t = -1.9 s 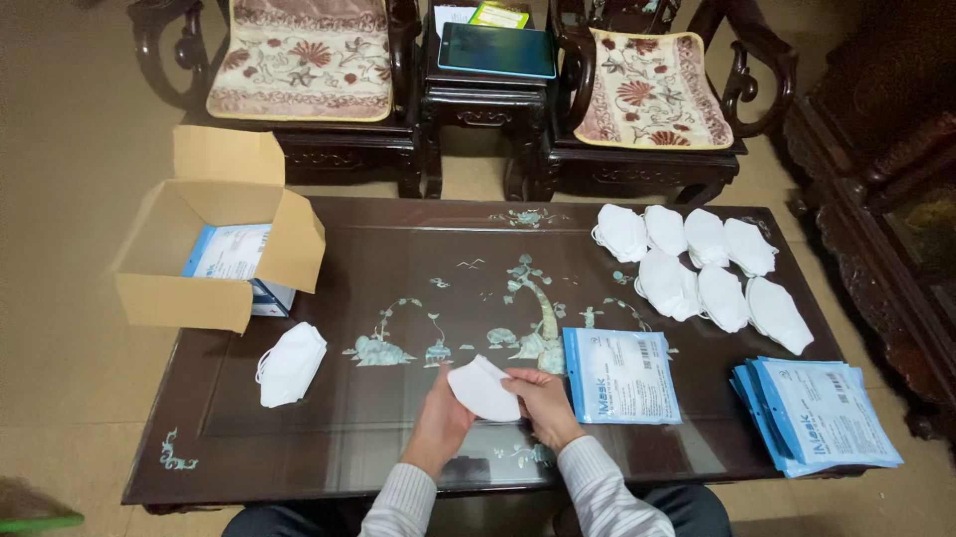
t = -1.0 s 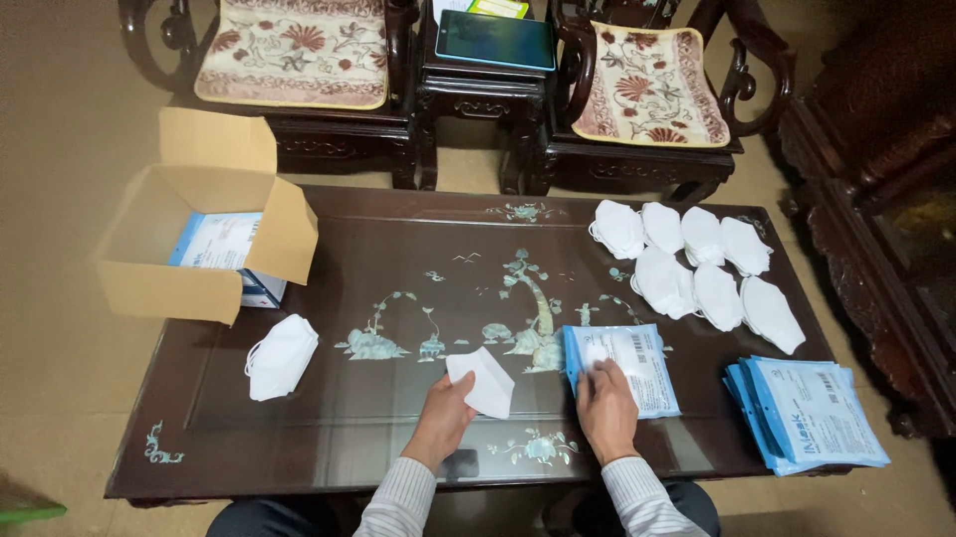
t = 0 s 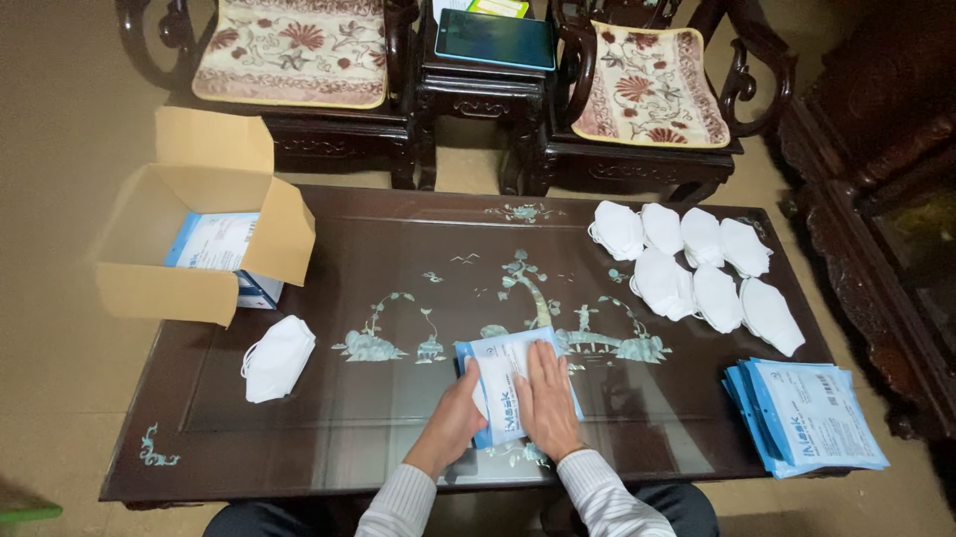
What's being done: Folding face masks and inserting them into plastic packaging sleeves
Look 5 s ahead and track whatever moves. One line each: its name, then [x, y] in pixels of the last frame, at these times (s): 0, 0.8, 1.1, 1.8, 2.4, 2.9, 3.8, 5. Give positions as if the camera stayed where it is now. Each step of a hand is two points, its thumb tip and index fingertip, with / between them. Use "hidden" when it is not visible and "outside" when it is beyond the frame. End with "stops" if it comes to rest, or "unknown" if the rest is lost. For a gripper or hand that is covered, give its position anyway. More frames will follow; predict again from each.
blue and white plastic mask sleeve: [517, 385] [517, 385] [516, 384] [516, 385] [608, 368] stops
white folded face mask: [278, 358] [278, 358] [278, 358] [278, 358] [278, 358] [276, 351] [357, 350] [477, 367]
left hand: [476, 360]/[508, 363] [495, 378]/[491, 390] [495, 377]/[500, 375] [491, 377]/[496, 385] [450, 379]/[448, 365] [277, 361]/[232, 356] [333, 370]/[332, 365] [474, 382]/[478, 378]
right hand: [519, 380]/[533, 344] [516, 385]/[526, 347] [512, 388]/[522, 348] [505, 388]/[517, 348] [594, 371]/[604, 340] [601, 362]/[612, 338] [603, 368]/[614, 342] [488, 384]/[483, 385]

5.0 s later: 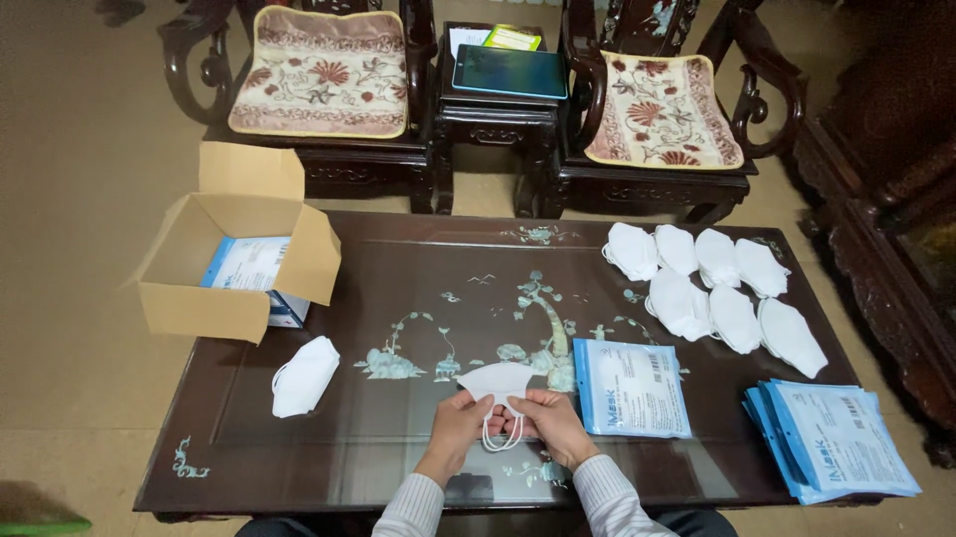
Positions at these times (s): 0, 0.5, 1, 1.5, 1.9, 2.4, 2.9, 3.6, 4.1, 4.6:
blue and white plastic mask sleeve: [630, 388] [630, 388] [630, 388] [632, 388] [568, 385] [527, 401] stops
white folded face mask: [496, 383] [504, 421] [493, 400] [496, 401] [517, 414] [487, 403] hidden hidden hidden hidden
left hand: [494, 399]/[497, 395] [484, 425]/[495, 408] [486, 392]/[492, 388] [488, 392]/[495, 389] [514, 405]/[523, 412] [476, 379]/[495, 386] [521, 393]/[517, 398] [513, 394]/[516, 395] [512, 392]/[517, 391] [494, 392]/[486, 388]
right hand: [507, 401]/[503, 402] [536, 387]/[512, 396] [533, 387]/[533, 379] [589, 392]/[605, 387] [545, 408]/[549, 406] [530, 395]/[548, 359] [533, 405]/[544, 366] [529, 406]/[540, 366] [526, 408]/[537, 368] [518, 408]/[532, 370]

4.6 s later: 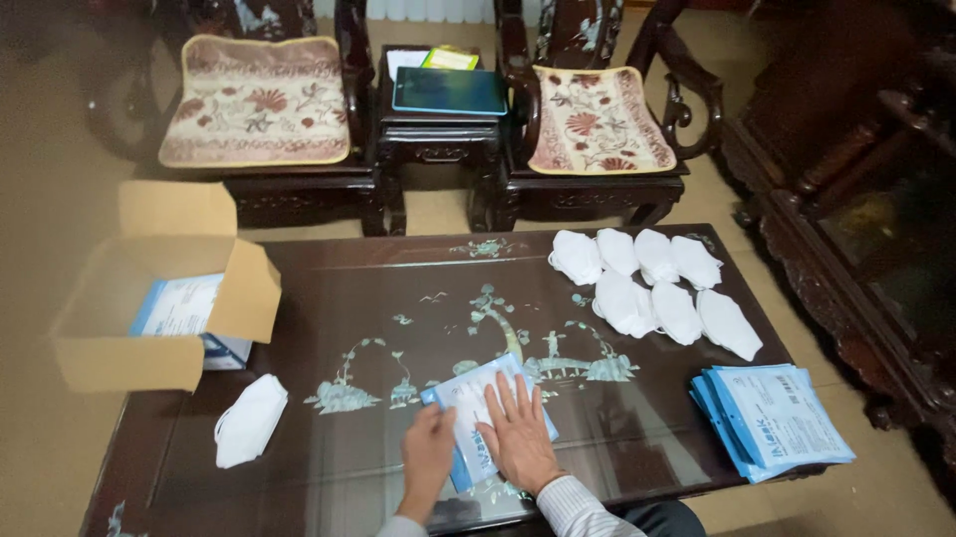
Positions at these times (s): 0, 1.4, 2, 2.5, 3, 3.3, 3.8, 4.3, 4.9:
blue and white plastic mask sleeve: [487, 416] [579, 396] stops
white folded face mask: [251, 421] [252, 413] [317, 403] [449, 398] [447, 400] [447, 401] [450, 440] [446, 420] [449, 424]
left hand: [451, 413]/[444, 410] [254, 441]/[214, 429] [294, 425]/[293, 417] [445, 418]/[447, 416] [443, 417]/[448, 417] [444, 421]/[449, 418] [437, 434]/[439, 409] [439, 417]/[446, 414] [442, 419]/[448, 414]
right hand: [477, 427]/[488, 386] [576, 393]/[589, 367] [568, 400]/[586, 367] [458, 408]/[455, 419] [456, 415]/[452, 423] [458, 417]/[455, 426] [461, 426]/[458, 419] [499, 395]/[496, 386] [544, 407]/[559, 406]

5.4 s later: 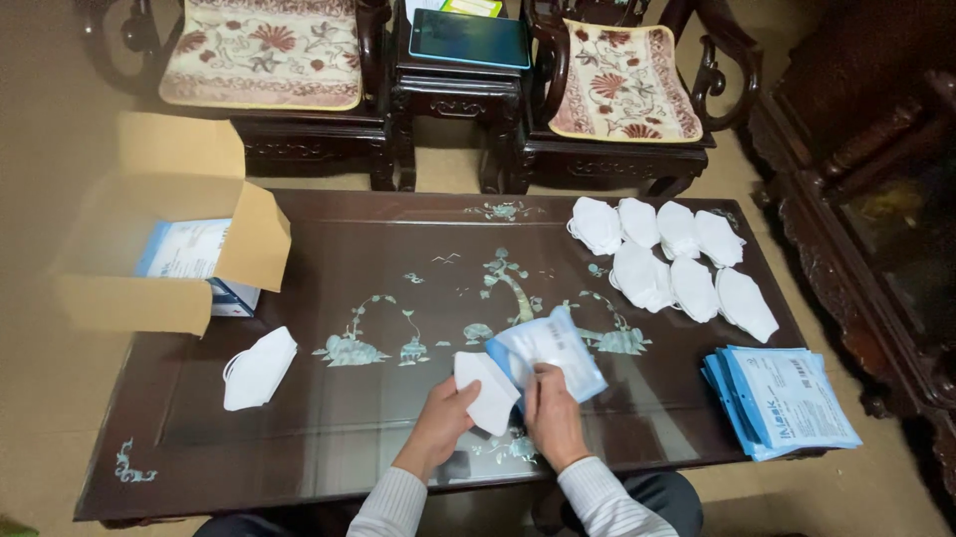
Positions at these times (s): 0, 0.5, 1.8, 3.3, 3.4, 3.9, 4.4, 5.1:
blue and white plastic mask sleeve: [550, 361] [505, 374] [493, 377] [595, 361] stops
white folded face mask: [487, 391] [455, 383] hidden hidden hidden hidden hidden hidden
white folded face mask: [260, 368] [260, 368] [260, 368] [260, 368] [260, 368] [261, 364] [335, 349] [454, 360]
left hand: [478, 382]/[487, 378] [449, 375]/[456, 388] [471, 373]/[474, 374] [394, 374]/[391, 365] [327, 375]/[320, 363] [262, 390]/[225, 372] [314, 369]/[313, 365] [449, 370]/[455, 377]
right hand: [529, 382]/[535, 381] [474, 400]/[480, 399] [489, 388]/[496, 347] [591, 367]/[602, 338] [590, 366]/[603, 337] [589, 366]/[602, 338] [589, 371]/[605, 340] [466, 362]/[464, 380]

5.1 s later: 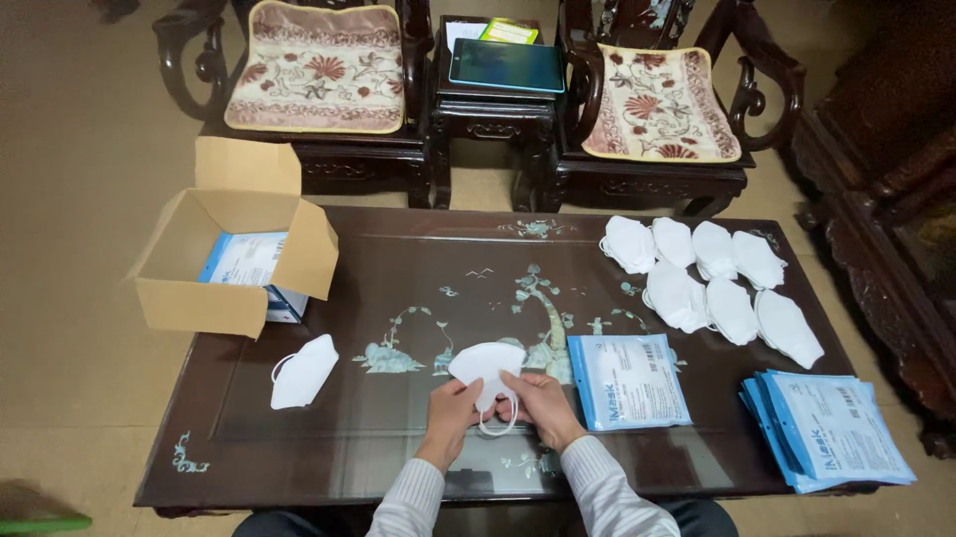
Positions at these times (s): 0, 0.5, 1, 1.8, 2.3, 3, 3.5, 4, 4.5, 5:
blue and white plastic mask sleeve: [627, 382] [627, 382] [627, 382] [627, 381] [615, 380] [547, 386] [522, 393] stops
white folded face mask: [487, 370] [487, 369] [495, 406] [487, 391] [501, 399] [488, 389] [481, 392] hidden hidden hidden
left hand: [482, 380]/[487, 387] [486, 386]/[491, 384] [481, 408]/[488, 399] [482, 385]/[485, 382] [496, 391]/[502, 389] [479, 378]/[474, 399] [459, 365]/[499, 367] [514, 382]/[517, 384] [503, 384]/[506, 384] [502, 385]/[483, 407]
right hand: [499, 373]/[496, 391] [498, 387]/[495, 390] [525, 376]/[506, 386] [586, 382]/[610, 366] [589, 391]/[597, 391] [513, 405]/[521, 396] [533, 381]/[547, 344] [526, 394]/[537, 353] [520, 398]/[528, 357] [513, 399]/[527, 358]

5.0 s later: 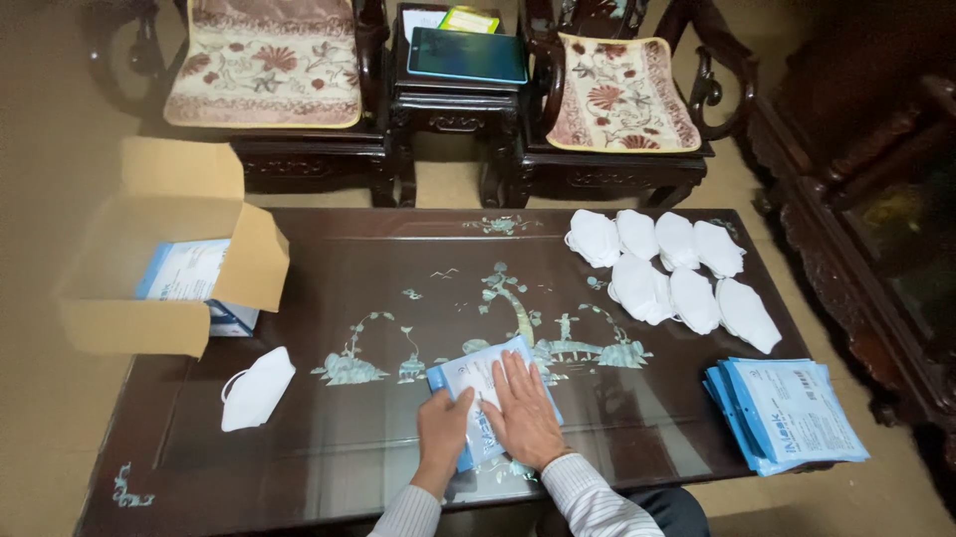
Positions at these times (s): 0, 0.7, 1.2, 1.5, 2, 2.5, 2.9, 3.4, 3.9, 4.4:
blue and white plastic mask sleeve: [494, 400] [604, 378] stops
white folded face mask: [258, 388] [259, 384] [260, 385] [314, 377] [457, 376] [455, 379] [456, 377] [458, 415] [451, 401] [454, 404]
left hand: [469, 390]/[451, 415] [257, 404]/[225, 396] [258, 411]/[227, 395] [297, 401]/[295, 393] [454, 394]/[453, 391] [450, 395]/[453, 395] [446, 400]/[450, 393] [439, 411]/[445, 385] [442, 390]/[451, 386] [446, 394]/[456, 390]
right hand: [482, 404]/[494, 361] [597, 376]/[608, 349] [595, 380]/[607, 353] [581, 373]/[601, 339] [467, 382]/[468, 390] [466, 395]/[462, 397] [471, 399]/[464, 396] [471, 402]/[468, 396] [532, 377]/[543, 361] [573, 390]/[579, 392]

